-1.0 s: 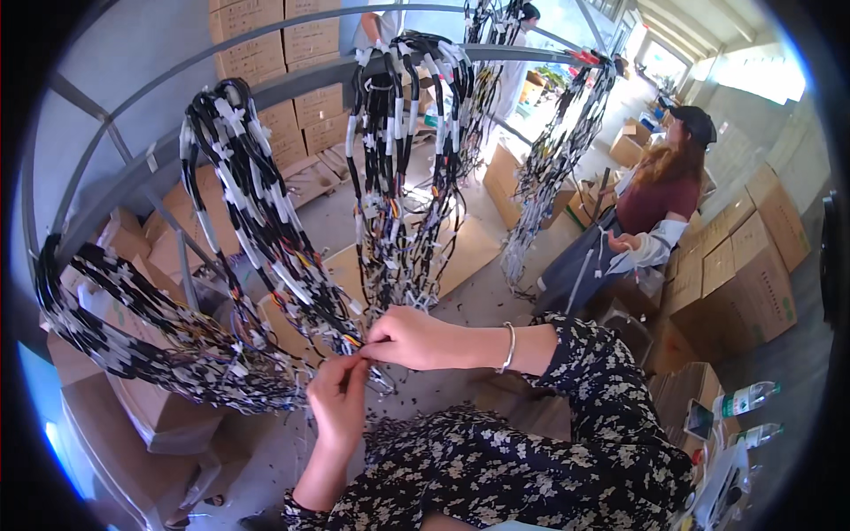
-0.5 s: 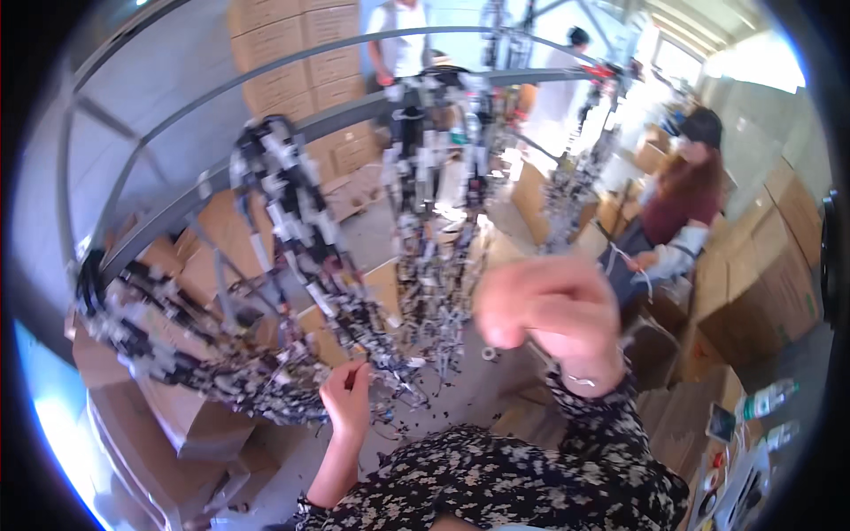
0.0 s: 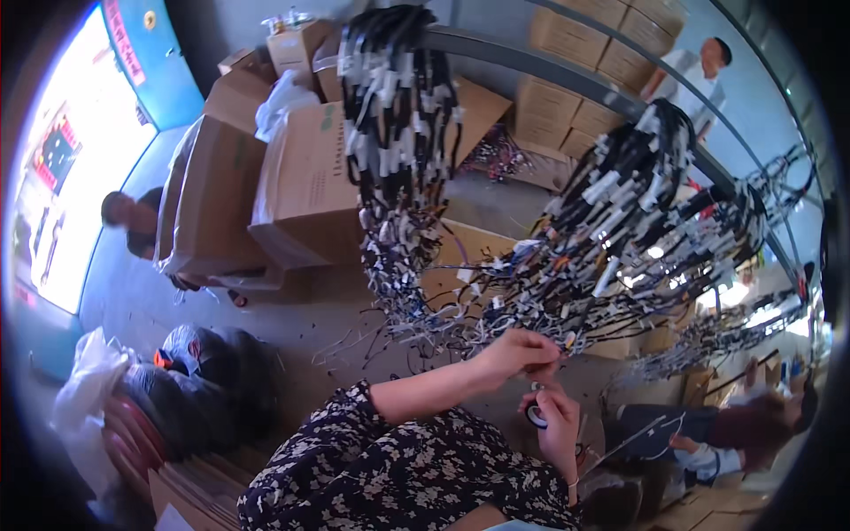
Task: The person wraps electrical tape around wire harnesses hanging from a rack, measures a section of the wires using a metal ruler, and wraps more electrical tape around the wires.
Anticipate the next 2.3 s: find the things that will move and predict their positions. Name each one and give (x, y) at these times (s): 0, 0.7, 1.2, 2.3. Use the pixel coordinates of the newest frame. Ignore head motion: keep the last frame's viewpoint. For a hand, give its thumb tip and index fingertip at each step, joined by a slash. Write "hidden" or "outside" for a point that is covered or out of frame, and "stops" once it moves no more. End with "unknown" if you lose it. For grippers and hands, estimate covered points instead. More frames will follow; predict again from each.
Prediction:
roll of black electrical tape: (537, 416) (528, 429) (524, 427) (518, 437)
black wire harness with white labels: (578, 332) (579, 332) (580, 337) (563, 356)
left hand: (553, 352)/(555, 359) (542, 357)/(549, 339) (528, 369)/(548, 359) (219, 156)/(209, 125)
right hand: (543, 394)/(528, 400) (533, 406)/(521, 413) (532, 406)/(520, 410) (538, 414)/(520, 419)

